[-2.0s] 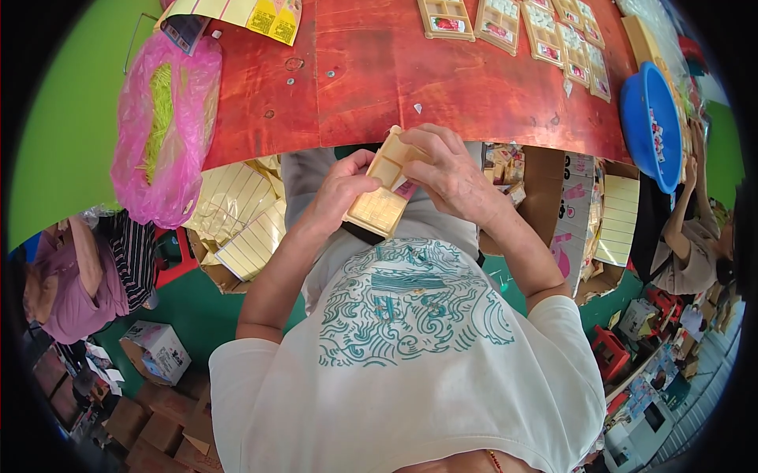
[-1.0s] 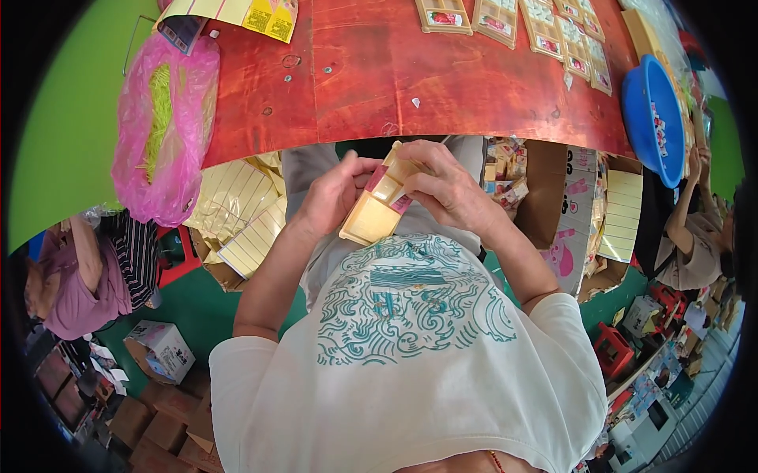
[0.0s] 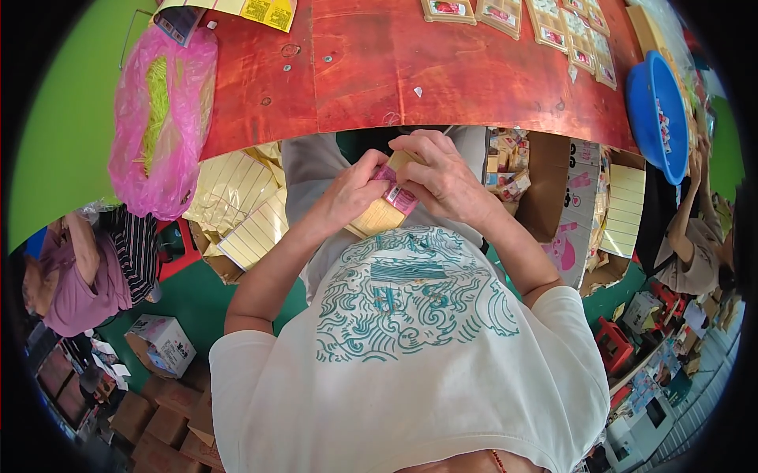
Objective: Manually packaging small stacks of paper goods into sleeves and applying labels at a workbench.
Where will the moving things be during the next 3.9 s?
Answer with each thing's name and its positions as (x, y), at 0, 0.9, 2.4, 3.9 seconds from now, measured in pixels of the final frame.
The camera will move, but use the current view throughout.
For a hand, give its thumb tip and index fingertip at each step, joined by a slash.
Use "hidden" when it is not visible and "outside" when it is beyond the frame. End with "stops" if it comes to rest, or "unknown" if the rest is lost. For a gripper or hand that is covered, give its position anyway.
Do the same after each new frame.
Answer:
tan compartment tray with pink label: (388, 195) (398, 196) (399, 197) (451, 177)
left hand: (388, 180)/(388, 168) (394, 185)/(400, 175) (397, 195)/(405, 179) (446, 156)/(451, 158)
right hand: (408, 188)/(404, 176) (436, 208)/(428, 189) (419, 190)/(418, 141) (456, 175)/(456, 150)

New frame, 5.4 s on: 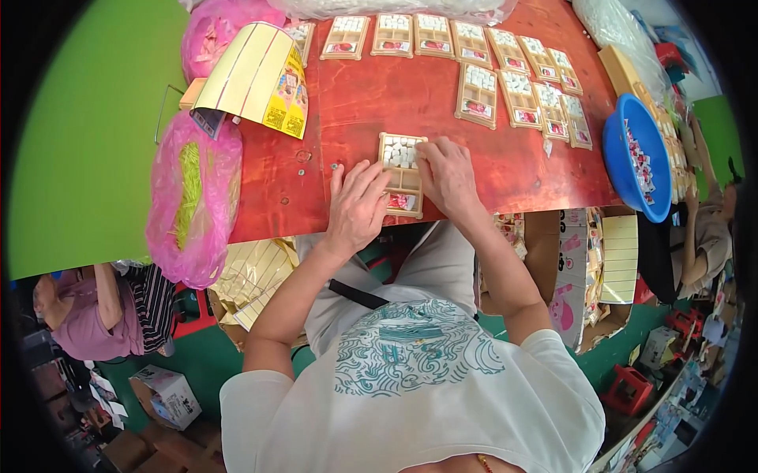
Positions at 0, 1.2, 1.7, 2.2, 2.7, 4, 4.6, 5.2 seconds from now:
pale yellow label backing sheet: (251, 80) (251, 80) (256, 79) (283, 94) (273, 105) (303, 105) stops
yellow printed label strip: (296, 97) (296, 97) (296, 97) (343, 103) (347, 107) (479, 144) (387, 198) (478, 181)
left hand: (388, 198)/(389, 174) (384, 179)/(381, 152) (270, 121)/(263, 118) (286, 141)/(296, 140) (297, 155)/(305, 149) (249, 172)/(216, 156) (379, 203)/(398, 188) (383, 194)/(385, 174)
right hand: (423, 159)/(421, 150) (402, 166)/(400, 140) (384, 184)/(386, 142) (315, 148)/(312, 139) (315, 161)/(316, 155) (506, 157)/(495, 151) (418, 215)/(420, 203) (492, 187)/(485, 189)

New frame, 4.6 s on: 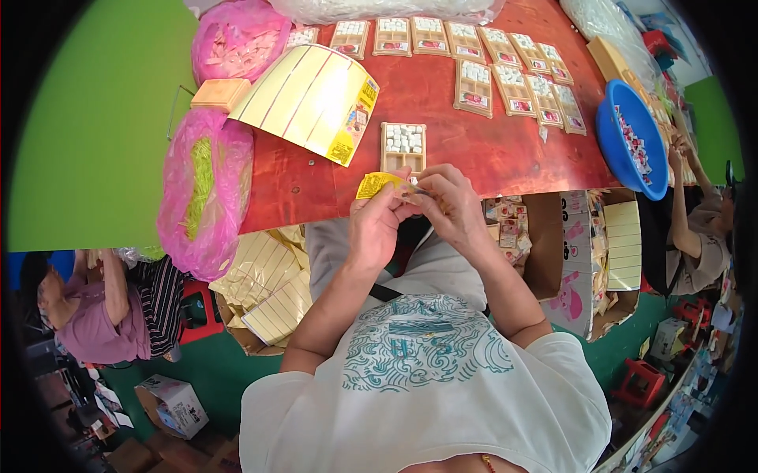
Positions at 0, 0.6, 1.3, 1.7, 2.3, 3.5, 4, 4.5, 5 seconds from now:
tan compartment tray with white pieces and red sachet: (403, 154) (404, 161) (416, 167) stops
pale yellow label backing sheet: (308, 101) (308, 101) (326, 110) (324, 116) (321, 122) stops
yellow printed label strip: (393, 187) (480, 163) (474, 161) (495, 166) (510, 191) (504, 191) (554, 246) (583, 252) (572, 234)
stack of clear plastic lids: hidden hidden hidden hidden hidden hidden hidden (649, 124) (384, 125)
left hand: (387, 184)/(404, 170) (389, 182)/(391, 163) (398, 148)/(397, 120) (329, 144)/(331, 116) (327, 101)/(338, 79) (496, 81)/(506, 73) (595, 122)/(617, 128) (641, 115)/(641, 118) (365, 119)/(366, 110)
right hand: (424, 195)/(425, 184) (492, 169)/(486, 171) (486, 167)/(479, 171) (501, 169)/(495, 171) (518, 185)/(508, 192) (509, 195)/(498, 193) (556, 254)/(548, 245) (583, 257)/(578, 249) (571, 236)/(562, 242)

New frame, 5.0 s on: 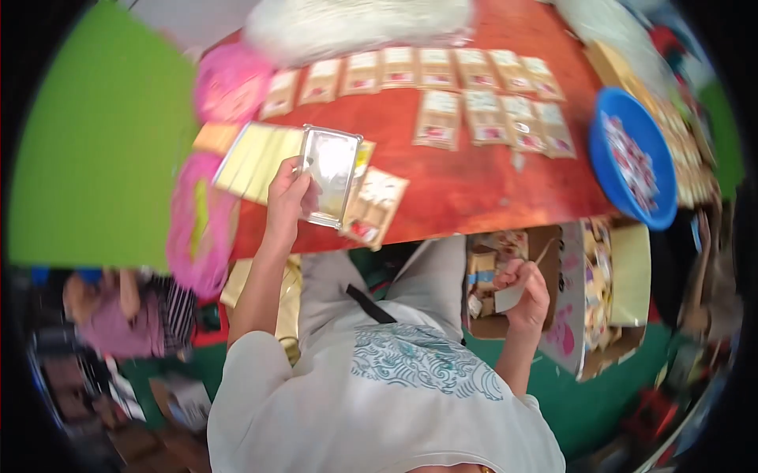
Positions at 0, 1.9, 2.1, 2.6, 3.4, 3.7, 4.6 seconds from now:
yellow printed label strip: (527, 274) (425, 260) (428, 261) (376, 265) (287, 207) (293, 204) (277, 196)
stack of clear plastic lids: (328, 176) (271, 221) (271, 221) (272, 220) (273, 220) (275, 220) (264, 221)
left hand: (309, 174)/(313, 163) (279, 230)/(279, 232) (279, 229)/(279, 232) (277, 232)/(278, 233) (281, 227)/(285, 227) (281, 227)/(285, 226) (278, 232)/(280, 232)
right hand: (532, 274)/(523, 280) (429, 262)/(421, 265) (431, 263)/(423, 266) (379, 254)/(370, 259) (295, 207)/(288, 209) (299, 203)/(292, 207) (285, 196)/(282, 201)

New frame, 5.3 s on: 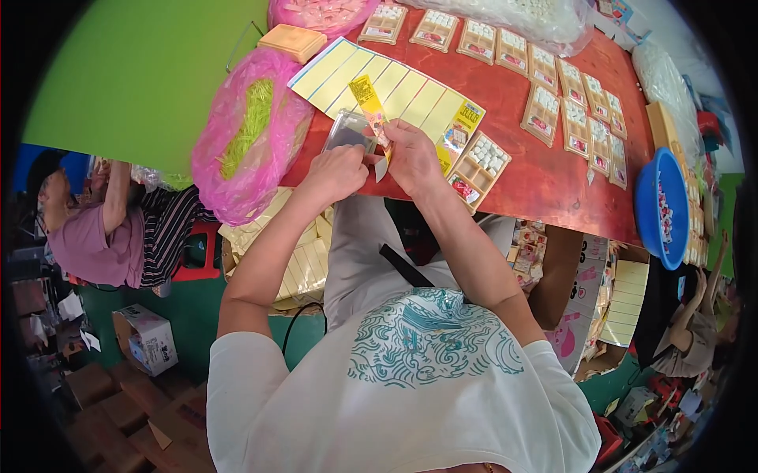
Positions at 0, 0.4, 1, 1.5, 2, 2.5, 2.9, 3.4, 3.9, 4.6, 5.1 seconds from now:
yellow printed label strip: (374, 121) (366, 124) (503, 163) (579, 197) (577, 191) (644, 219) (619, 204) (619, 200) (616, 195) (609, 189) (614, 183)
clear plastic lid: hidden hidden (340, 127) (491, 203) (517, 210) (544, 200) (554, 183) (553, 173) (552, 174) (541, 169) (538, 176)
left hand: (358, 163)/(359, 162) (357, 158)/(359, 164) (334, 147)/(337, 157) (466, 217)/(465, 220) (493, 228)/(493, 229) (529, 218)/(526, 221) (547, 210)/(551, 215) (555, 202)/(560, 211) (554, 199)/(558, 211) (546, 198)/(549, 210) (533, 220)/(534, 228)
right hand: (388, 124)/(380, 128) (379, 127)/(375, 133) (512, 173)/(503, 176) (578, 226)/(583, 218) (566, 223)/(583, 212) (583, 213)/(634, 216) (546, 213)/(611, 203) (561, 214)/(614, 204) (562, 214)/(613, 200) (549, 210)/(603, 194) (570, 199)/(615, 190)

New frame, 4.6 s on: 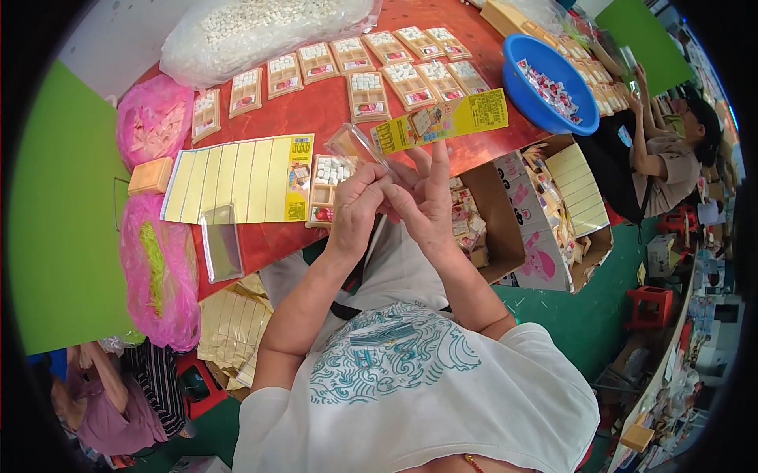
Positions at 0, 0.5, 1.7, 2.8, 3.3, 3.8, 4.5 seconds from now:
tan compartment tray with white pieces and red sachet: (329, 190) (329, 190) (329, 190) (337, 185) (337, 184) (342, 187) (345, 189)
yellow printed label strip: (439, 121) (451, 109) (418, 118) (395, 98) (402, 105) (381, 110) (394, 145)
clear plastic lid: (361, 156) (370, 161) (360, 242) (337, 182) (336, 181) (341, 185) (343, 188)
clear plastic lid: hidden (402, 162) (392, 153) (413, 144) stops
left hand: (383, 176)/(396, 183) (387, 203)/(396, 207) (358, 249)/(364, 223) (350, 230)/(334, 201) (367, 200)/(358, 166) (372, 213)/(358, 175) (363, 219)/(357, 191)
right hand: (395, 184)/(438, 129) (419, 156)/(457, 114) (388, 162)/(418, 120) (358, 149)/(388, 108) (373, 158)/(400, 115) (383, 163)/(388, 127) (413, 164)/(413, 157)

